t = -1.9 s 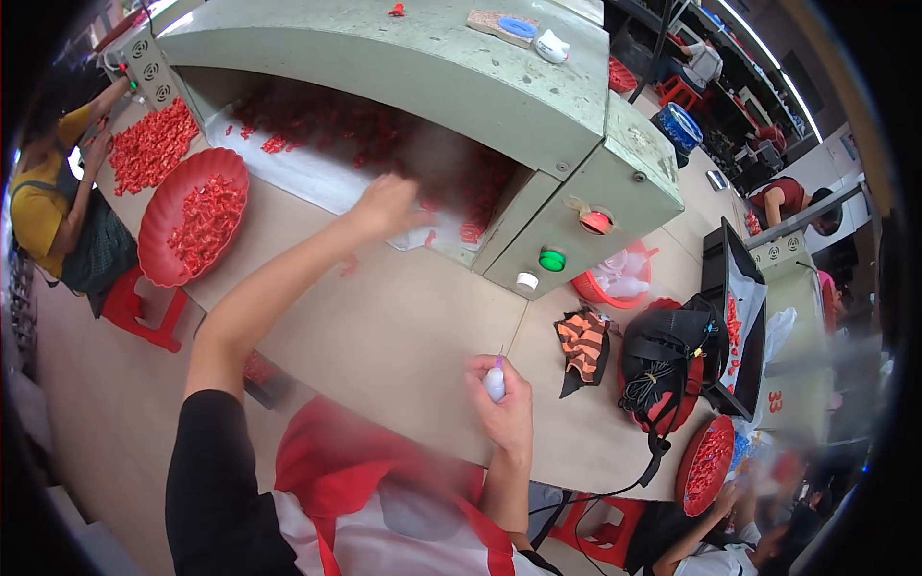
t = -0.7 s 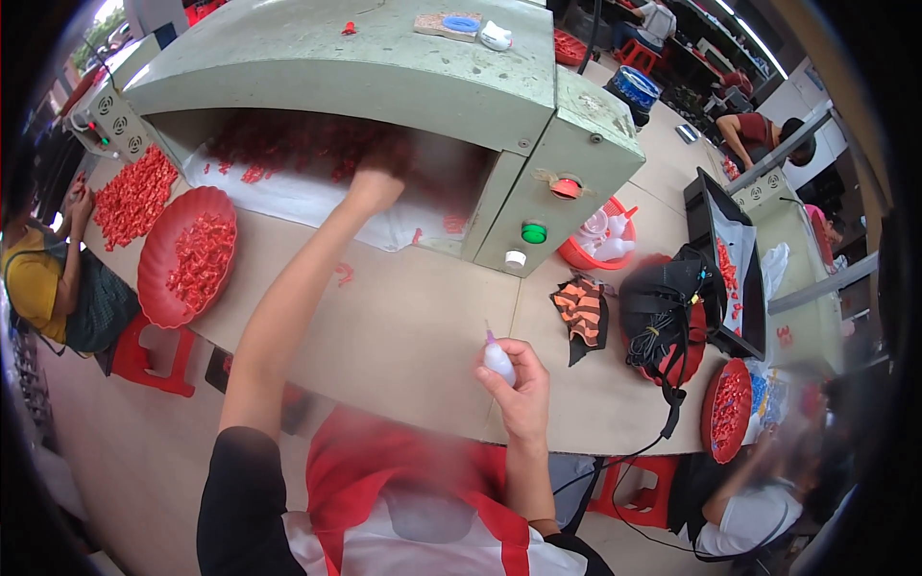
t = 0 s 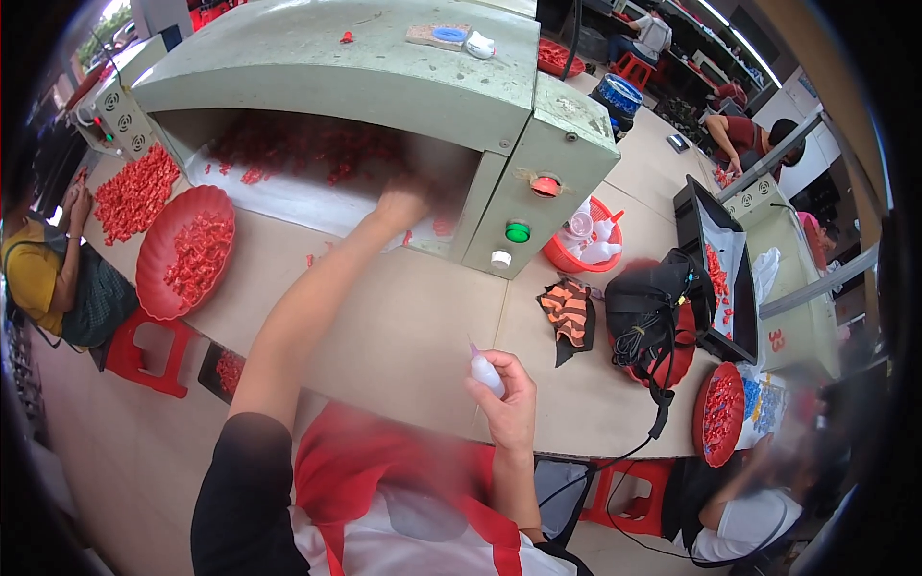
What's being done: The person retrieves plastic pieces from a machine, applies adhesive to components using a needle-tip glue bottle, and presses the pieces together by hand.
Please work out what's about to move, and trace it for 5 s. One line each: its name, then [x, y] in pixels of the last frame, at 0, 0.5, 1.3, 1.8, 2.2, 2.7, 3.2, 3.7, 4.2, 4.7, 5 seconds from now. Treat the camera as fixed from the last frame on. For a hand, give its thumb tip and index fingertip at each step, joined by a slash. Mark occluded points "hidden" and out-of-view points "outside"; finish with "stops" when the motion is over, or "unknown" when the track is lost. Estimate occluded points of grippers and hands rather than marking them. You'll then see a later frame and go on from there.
needle-tip glue bottle: [486, 376] [494, 364] [505, 348] [516, 371] [523, 383] [496, 410] stops
red plastic figure body: hidden hidden hidden [450, 306] [444, 317] [437, 335] stops
left hand: [435, 191]/[430, 179] [427, 161]/[419, 148] [438, 316]/[437, 308] [438, 315]/[447, 299] [432, 324]/[445, 303] [421, 334]/[439, 323] [418, 335]/[435, 320] [416, 337]/[434, 327] stops
right hand: [468, 381]/[477, 359] [474, 373]/[485, 352] [488, 355]/[499, 332] [503, 371]/[523, 349] [508, 381]/[533, 357] [469, 402]/[493, 378] [468, 399]/[492, 375] [478, 409]/[491, 383] [477, 407]/[490, 380] [474, 406]/[486, 379] [472, 409]/[483, 382]

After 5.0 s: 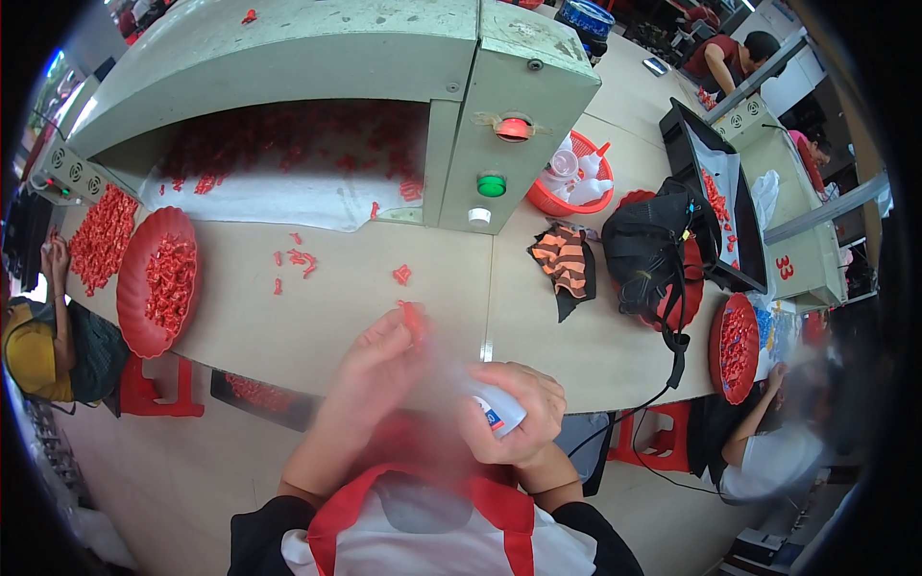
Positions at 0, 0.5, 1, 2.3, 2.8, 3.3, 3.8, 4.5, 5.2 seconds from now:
needle-tip glue bottle: [493, 405] [499, 403] [502, 403] [500, 395] [449, 308] [458, 319] [455, 326] [462, 372] [476, 392]
red plastic figure body: [413, 323] [414, 323] [418, 323] [408, 319] [334, 311] [373, 314] [367, 314] [403, 332] [412, 348]
left hand: [400, 329]/[420, 312] [396, 325]/[417, 306] [406, 331]/[425, 311] [388, 323]/[405, 302] [317, 315]/[334, 294] [350, 317]/[369, 298] [348, 317]/[364, 295] [395, 341]/[400, 320] [403, 355]/[406, 338]
right hand: [471, 399]/[478, 371] [460, 394]/[480, 367] [466, 394]/[484, 367] [474, 387]/[483, 356] [435, 318]/[437, 300] [450, 322]/[452, 310] [441, 327]/[441, 318] [422, 355]/[428, 340] [437, 367]/[440, 357]

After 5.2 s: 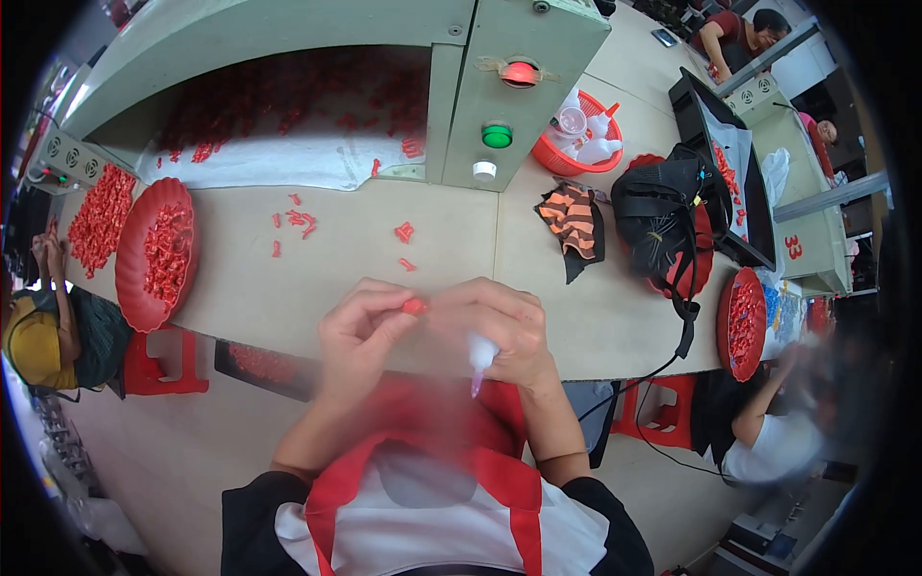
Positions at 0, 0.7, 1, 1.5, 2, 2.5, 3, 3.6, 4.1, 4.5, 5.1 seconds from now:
needle-tip glue bottle: [481, 353] [501, 321] [500, 310] [497, 314] [496, 320] [495, 311] [494, 312] [554, 245] [565, 250] [513, 288] [508, 305]
red plastic figure body: [413, 307] [420, 310] [421, 318] [417, 320] [415, 327] [415, 320] [420, 328] [401, 272] [417, 283] [445, 319] [446, 342]
left hand: [405, 315]/[407, 296] [421, 324]/[412, 302] [416, 333]/[422, 302] [408, 332]/[414, 305] [403, 334]/[419, 313] [399, 325]/[428, 307] [414, 336]/[432, 312] [412, 282]/[399, 259] [426, 294]/[418, 267] [453, 336]/[445, 310] [440, 349]/[430, 332]
right hand: [440, 327]/[443, 315] [447, 320]/[452, 308] [448, 324]/[450, 312] [445, 325]/[450, 311] [447, 329]/[448, 321] [440, 324]/[451, 310] [448, 322]/[460, 303] [549, 246]/[560, 237] [541, 244]/[547, 237] [469, 301]/[458, 288] [464, 325]/[463, 314]

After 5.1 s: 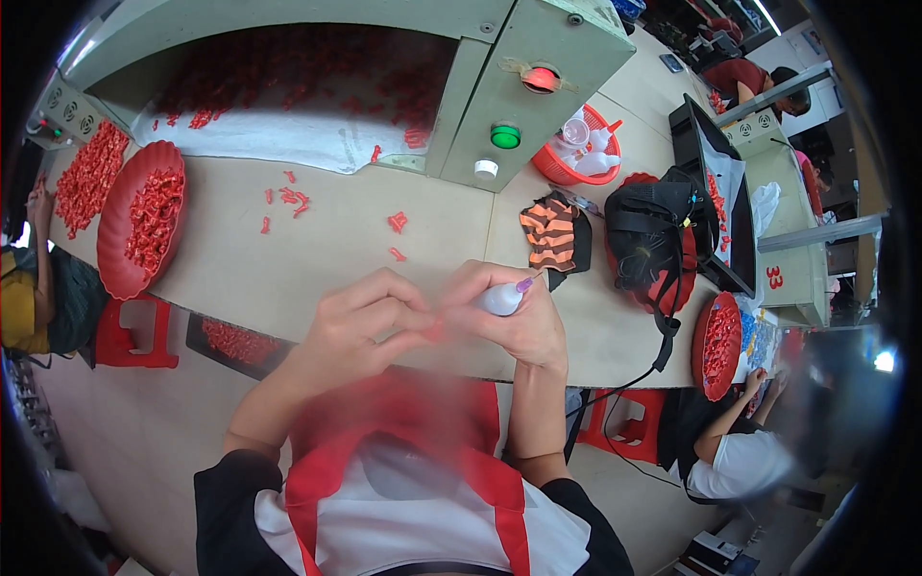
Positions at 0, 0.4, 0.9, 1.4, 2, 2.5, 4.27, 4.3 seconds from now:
needle-tip glue bottle: [501, 300] [504, 280] [511, 293] [511, 284] [544, 248] [540, 246] [508, 294] [509, 292]
red plastic figure body: [435, 331] [430, 312] [441, 321] [437, 304] [399, 259] [405, 244] [422, 263] [423, 262]
orange and black striped cloth: [549, 233] [549, 233] [549, 233] [549, 233] [547, 220] [541, 225] [447, 228] [447, 228]
left hand: [428, 338]/[421, 320] [436, 328]/[430, 300] [442, 336]/[447, 308] [440, 323]/[449, 292] [405, 269]/[406, 241] [413, 255]/[413, 224] [419, 279]/[426, 252] [419, 278]/[427, 250]
right hand: [455, 316]/[456, 305] [452, 298]/[454, 285] [464, 302]/[461, 286] [467, 286]/[461, 257] [529, 245]/[545, 235] [527, 246]/[542, 245] [452, 280]/[461, 269] [452, 278]/[461, 268]

